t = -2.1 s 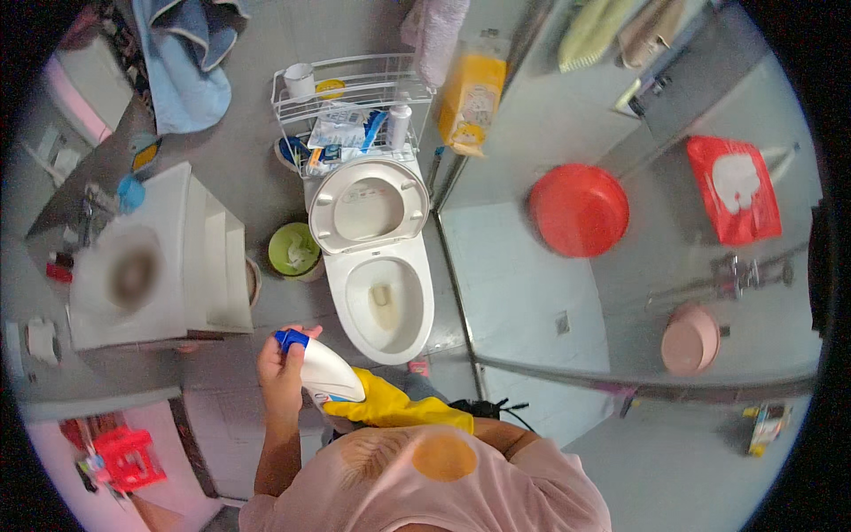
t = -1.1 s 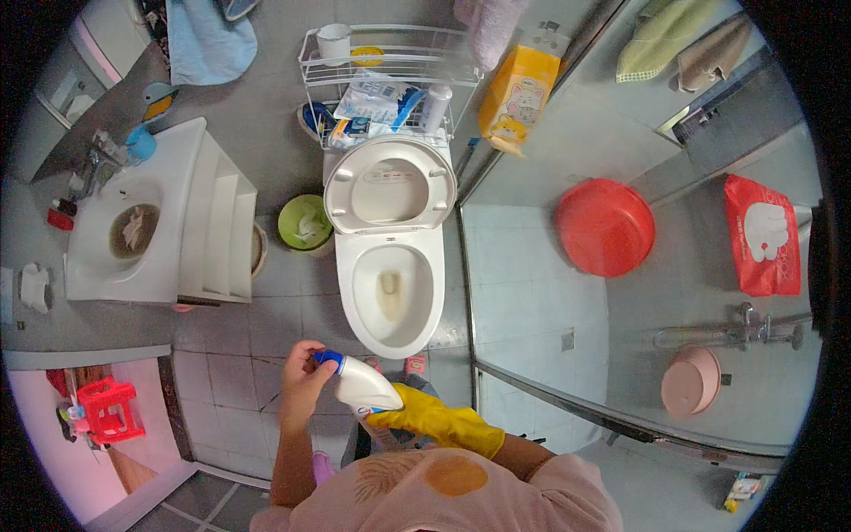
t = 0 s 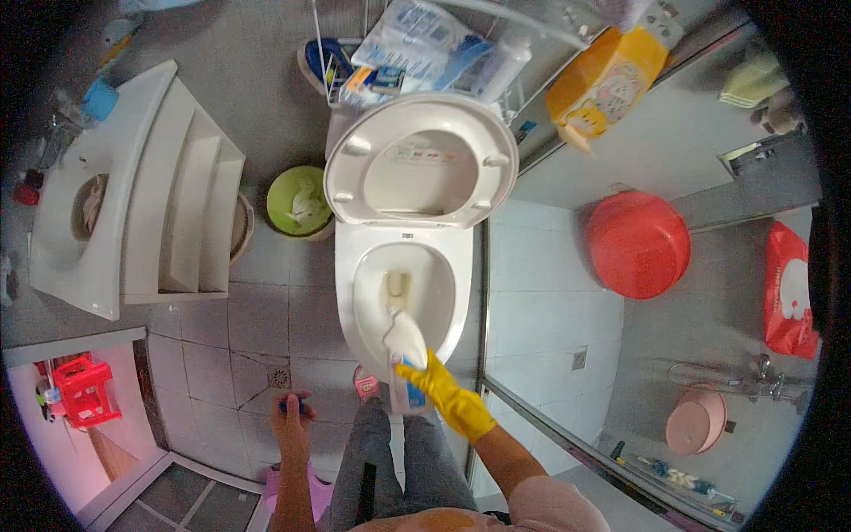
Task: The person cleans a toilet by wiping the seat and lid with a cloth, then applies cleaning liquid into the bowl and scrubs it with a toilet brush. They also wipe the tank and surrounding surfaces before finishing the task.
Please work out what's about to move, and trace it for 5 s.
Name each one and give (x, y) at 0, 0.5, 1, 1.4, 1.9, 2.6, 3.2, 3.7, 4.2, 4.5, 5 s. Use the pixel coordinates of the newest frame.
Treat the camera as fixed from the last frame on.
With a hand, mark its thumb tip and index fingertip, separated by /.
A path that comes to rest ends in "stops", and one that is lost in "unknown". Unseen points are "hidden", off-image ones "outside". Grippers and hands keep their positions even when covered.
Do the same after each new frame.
white toilet cleaner bottle: (406, 359) (385, 299) (440, 342) (410, 268) (437, 326) (412, 413) (359, 505) (372, 472) (417, 391) (411, 422) (434, 450)
blue bottle cap: (294, 406) (283, 432) (294, 434) (293, 435) (296, 429) (330, 371) (270, 517) (270, 467) (312, 390) (474, 443) (493, 489)
left hand: (285, 396)/(289, 397) (280, 424)/(284, 424) (291, 425)/(293, 423) (290, 426)/(293, 424) (292, 422)/(296, 420) (317, 386)/(322, 352) (277, 529)/(257, 477) (297, 481)/(255, 414) (371, 411)/(293, 317) (511, 483)/(554, 356) (498, 485)/(567, 393)
right hand: (393, 368)/(404, 348) (373, 295)/(386, 283) (437, 343)/(438, 338) (413, 284)/(423, 268) (442, 339)/(447, 323) (412, 457)/(412, 402) outside/(348, 503) outside/(359, 474) (440, 488)/(421, 389) (448, 488)/(402, 423) (484, 499)/(424, 456)

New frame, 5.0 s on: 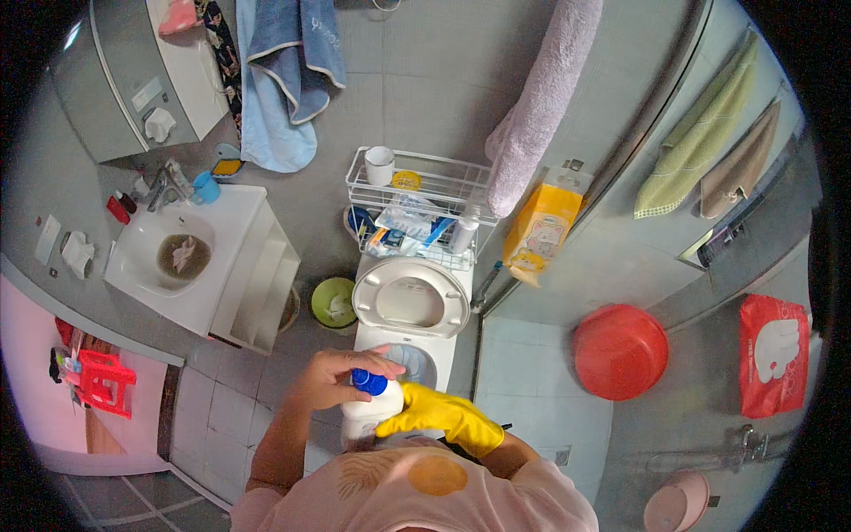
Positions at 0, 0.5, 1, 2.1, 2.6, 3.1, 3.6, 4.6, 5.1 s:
white toilet cleaner bottle: (371, 412) (458, 132) (470, 153) (421, 153) (421, 153) (421, 153) hidden hidden hidden
blue bottle cap: (368, 382) (479, 73) (475, 116) hidden hidden hidden hidden hidden hidden
grey curved toilet brush: (484, 286) hidden hidden (486, 289) (484, 304) (436, 365) (373, 416) (385, 394) (430, 418)
left hand: (372, 386)/(388, 357) (295, 356)/(293, 351) (271, 418)/(270, 416) (336, 416)/(337, 419) (351, 410)/(352, 413) (399, 388)/(404, 397) (373, 417)/(379, 419) (359, 492)/(355, 486) (360, 494)/(356, 487)
right hand: (381, 426)/(363, 402) (432, 148)/(457, 132) (460, 165)/(485, 151) (484, 284)/(492, 284) (488, 284)/(491, 281) (425, 374)/(429, 363) (384, 431)/(375, 429) (385, 402)/(380, 399) (434, 422)/(433, 418)

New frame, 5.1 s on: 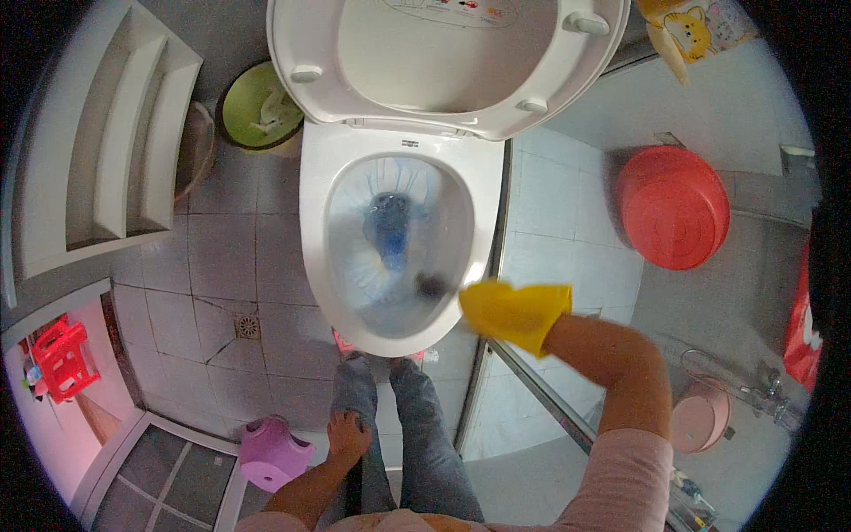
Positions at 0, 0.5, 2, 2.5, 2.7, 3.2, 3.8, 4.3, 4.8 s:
grey curved toilet brush: (461, 295) (449, 313) (396, 286) (365, 271) (387, 268) (428, 209) (411, 263) (391, 255) (398, 257)
right hand: (476, 311)/(473, 303) (465, 333)/(467, 329) (395, 301)/(396, 303) (363, 296)/(361, 292) (397, 289)/(398, 285) (443, 208)/(443, 205) (419, 278)/(416, 278) (382, 242)/(374, 241) (399, 272)/(394, 272)

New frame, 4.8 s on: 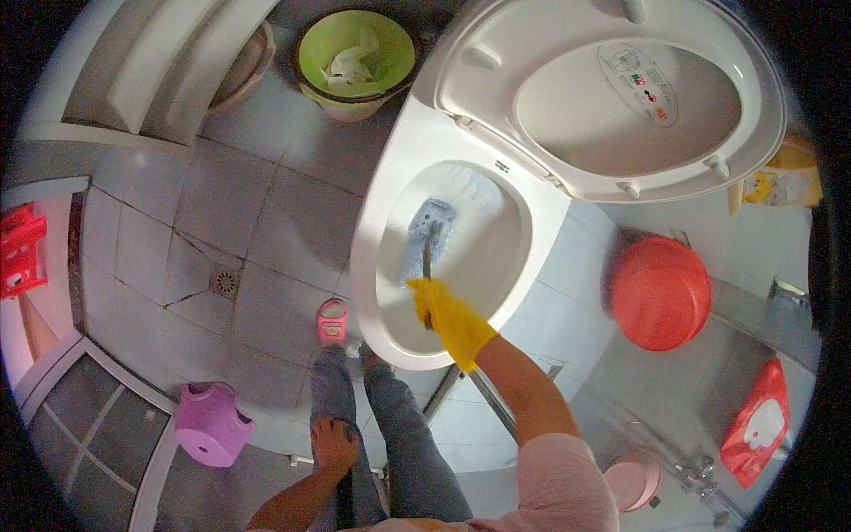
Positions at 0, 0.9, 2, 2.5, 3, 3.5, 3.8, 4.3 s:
grey curved toilet brush: (427, 266) (445, 260) (478, 260) (467, 268) (495, 286) (523, 290) (427, 344) (441, 303)
right hand: (424, 282)/(417, 279) (450, 289)/(459, 281) (460, 285)/(475, 265) (453, 293)/(464, 275) (502, 320)/(496, 300) (539, 319)/(532, 305) (443, 362)/(434, 360) (467, 339)/(462, 322)

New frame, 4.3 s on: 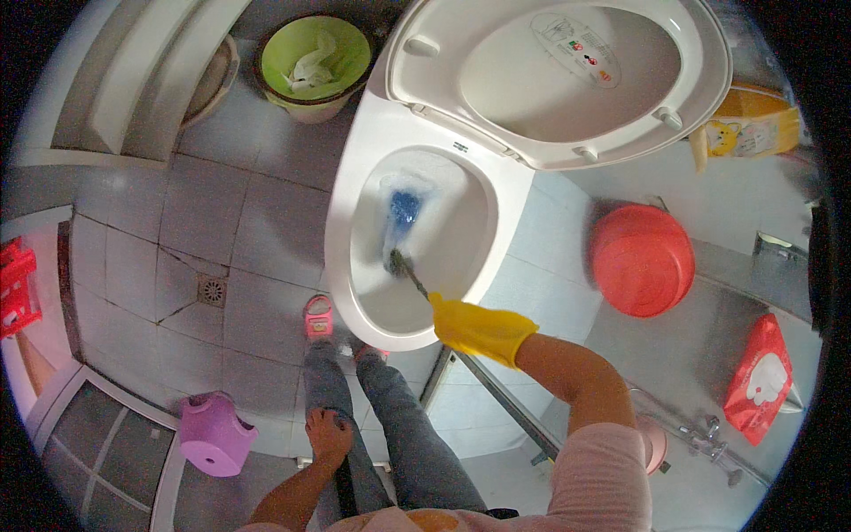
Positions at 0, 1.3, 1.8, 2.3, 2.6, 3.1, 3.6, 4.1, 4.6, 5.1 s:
grey curved toilet brush: (419, 286) (470, 227) (407, 241) (395, 232) (399, 244) (425, 221) (433, 224) (416, 240) (407, 231) (421, 229)
right hand: (448, 319)/(441, 303) (490, 252)/(489, 235) (410, 249)/(400, 255) (398, 268)/(402, 242) (408, 291)/(404, 263) (449, 271)/(442, 241) (455, 266)/(459, 238) (423, 276)/(421, 260) (401, 232)/(388, 244) (423, 264)/(428, 257)

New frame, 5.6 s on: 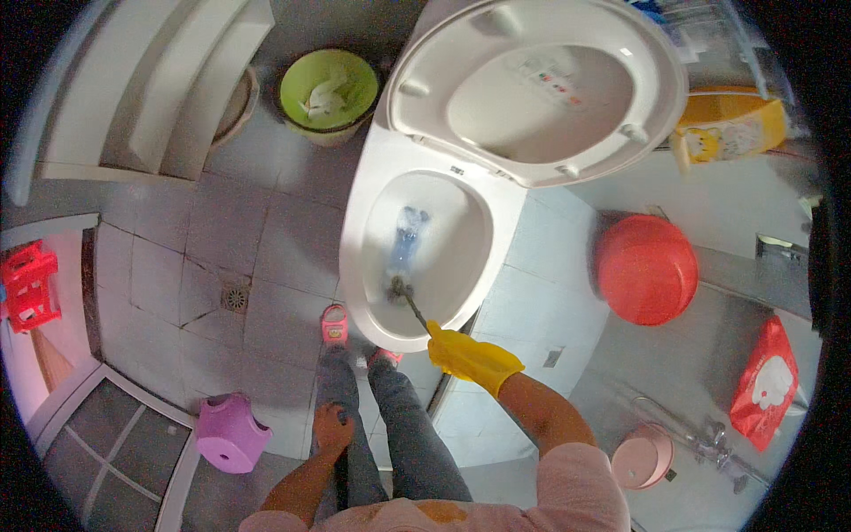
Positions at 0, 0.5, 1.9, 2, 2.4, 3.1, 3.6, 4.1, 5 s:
grey curved toilet brush: (420, 317) (430, 344) (670, 408) (668, 347) (691, 188) (610, 133) (619, 126) (619, 126) hidden
left hand: (349, 419)/(340, 409) (277, 408)/(281, 409) (234, 382)/(237, 381) (240, 375)/(244, 374) (290, 385)/(291, 378) (309, 381)/(305, 374) (327, 387)/(327, 379) (399, 487)/(386, 464) (105, 486)/(106, 477)
right hand: (423, 338)/(425, 337) (424, 345)/(420, 331) (574, 325)/(562, 325) (583, 294)/(568, 289) (600, 185)/(593, 176) (563, 128)/(554, 128) (547, 174)/(543, 181) (317, 339)/(305, 333) unknown

